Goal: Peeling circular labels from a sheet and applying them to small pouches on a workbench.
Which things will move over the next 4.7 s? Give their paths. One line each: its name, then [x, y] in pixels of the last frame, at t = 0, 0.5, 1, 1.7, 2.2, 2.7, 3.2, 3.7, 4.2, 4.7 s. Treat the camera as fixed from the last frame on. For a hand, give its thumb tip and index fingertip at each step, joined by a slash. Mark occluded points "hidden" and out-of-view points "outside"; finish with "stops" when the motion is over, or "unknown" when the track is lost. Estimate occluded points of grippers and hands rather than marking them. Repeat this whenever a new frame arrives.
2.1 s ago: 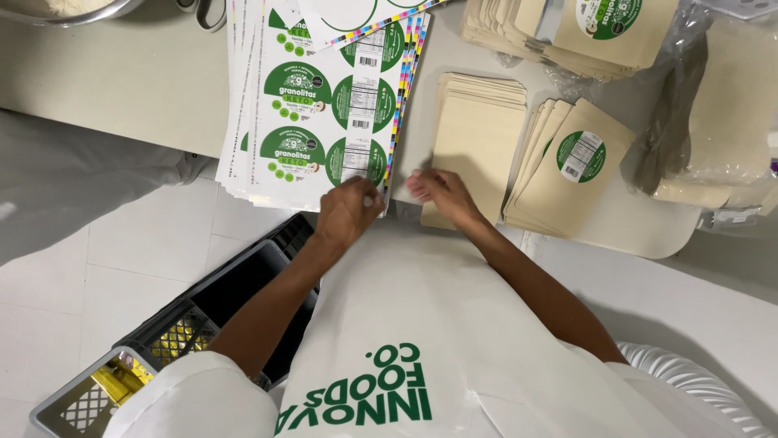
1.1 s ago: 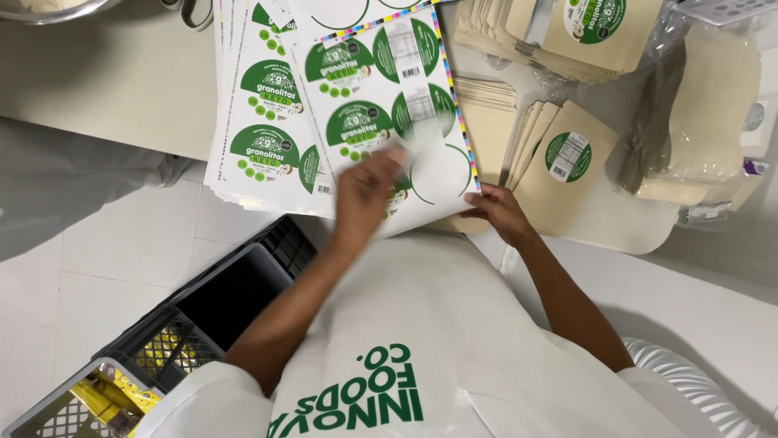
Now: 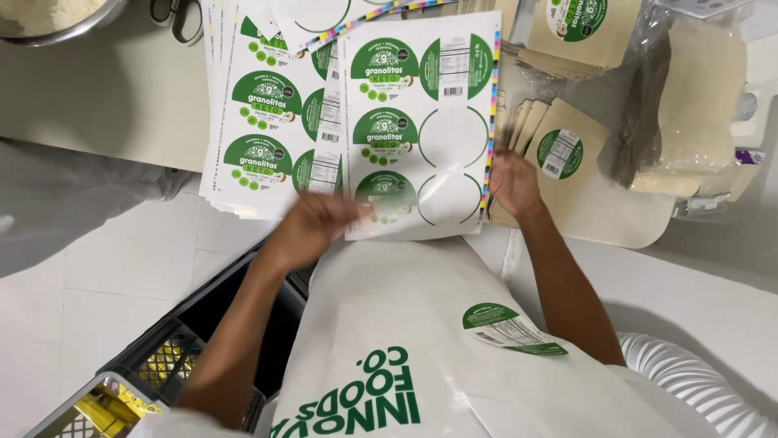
sheet of round green labels: [419, 134] [421, 131] [444, 120] [407, 11] outside stops
round green nutrition label: [338, 209] [392, 275] [392, 275] [392, 275] [392, 275] [392, 275] [392, 275] [392, 275] [403, 277] [436, 182]
round green nutrition label: [456, 67] [458, 59] [491, 47] outside [325, 90] [464, 158] [461, 150] [464, 149] [544, 155] [569, 148]
beige paper pouch: [451, 171] [451, 171] [451, 171] [451, 171] [451, 171] [451, 171] [451, 171] [457, 167] [545, 168] [568, 156]
left hand: [367, 207]/[379, 211] [451, 120]/[454, 58] [475, 89]/[486, 61] outside [332, 98]/[336, 78] [449, 140]/[439, 146] [439, 140]/[433, 148] [438, 120]/[439, 105] [431, 227]/[426, 234] [438, 145]/[436, 144]
right hand: [491, 153]/[483, 144] [466, 139]/[458, 111] [484, 95]/[479, 77] [486, 17]/[512, 16] [440, 42]/[405, 87] [487, 145]/[484, 170] [480, 137]/[483, 150] [449, 200]/[448, 170] [583, 175]/[588, 167] [480, 155]/[470, 165]

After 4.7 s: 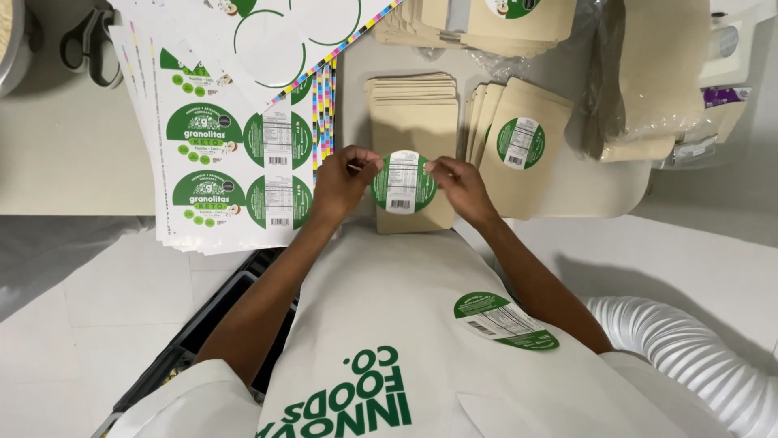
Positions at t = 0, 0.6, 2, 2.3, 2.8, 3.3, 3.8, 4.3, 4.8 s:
sheet of round green labels: [241, 139] [241, 139] [241, 139] [241, 139] [241, 139] [241, 139] [239, 142] [285, 153] [309, 155]
round green nutrition label: [506, 321] [506, 321] [485, 217] [424, 157] [418, 154] [427, 162] [505, 148] [499, 160] [499, 160]
round green nutrition label: [404, 183] [412, 159] [514, 133] [514, 135] [514, 135] [514, 135] hidden hidden hidden
round green nutrition label: [278, 202] [278, 202] [278, 202] [278, 202] [278, 202] [278, 202] [274, 206] [327, 210] [327, 215]
round green nutrition label: [277, 139] [277, 139] [277, 139] [277, 139] [277, 139] [277, 139] [274, 144] [308, 153] [329, 154]
round green nutrition label: [295, 92] [295, 92] [295, 92] [295, 92] [295, 92] [295, 92] [284, 97] [290, 110] [314, 103]
beige paper pouch: [415, 165] [415, 165] [518, 145] [517, 149] [517, 149] [517, 149] hidden hidden hidden
beige paper pouch: hidden hidden [420, 157] [420, 157] [420, 157] [423, 175] [502, 164] [498, 180] [498, 180]
left hand: [380, 163]/[379, 162] [387, 136]/[379, 124] [468, 196]/[473, 190] [401, 140]/[402, 145] [388, 124]/[382, 108] [399, 136]/[391, 121] [310, 255]/[296, 223] [353, 246]/[342, 220] [295, 221]/[304, 223]
right hand: [428, 165]/[421, 175] [432, 138]/[445, 146] [486, 144]/[472, 153] [448, 135]/[447, 157] [439, 135]/[460, 130] [458, 180]/[471, 173] [503, 163]/[515, 155] [350, 219]/[344, 215] [369, 242]/[363, 230]

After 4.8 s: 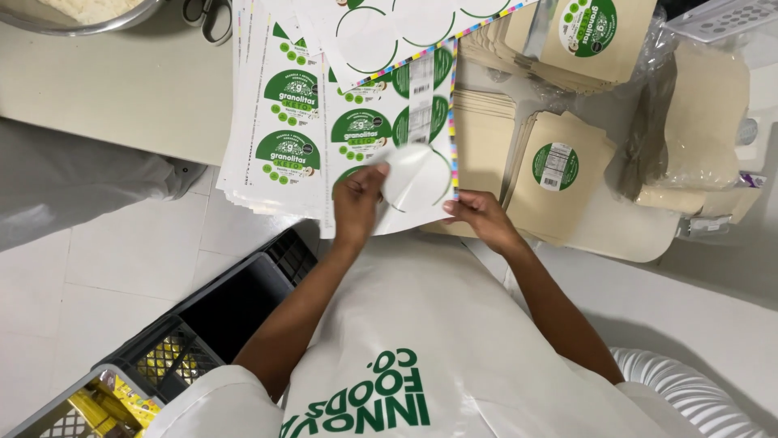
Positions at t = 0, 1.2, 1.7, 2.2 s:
sheet of round green labels: [389, 128] [443, 145] [463, 145] [484, 117]
round green nutrition label: [408, 173] [539, 323] stops
round green nutrition label: [421, 120] [444, 120] [431, 249] [431, 249]
round green nutrition label: [423, 71] [489, 80] [517, 91] [544, 48]
left hand: [382, 170]/[387, 174] [407, 116]/[418, 111] [423, 233]/[431, 194] [532, 77]/[545, 56]
right hand: [442, 205]/[434, 196] [487, 199]/[485, 187] [511, 150]/[515, 136] [540, 80]/[532, 59]

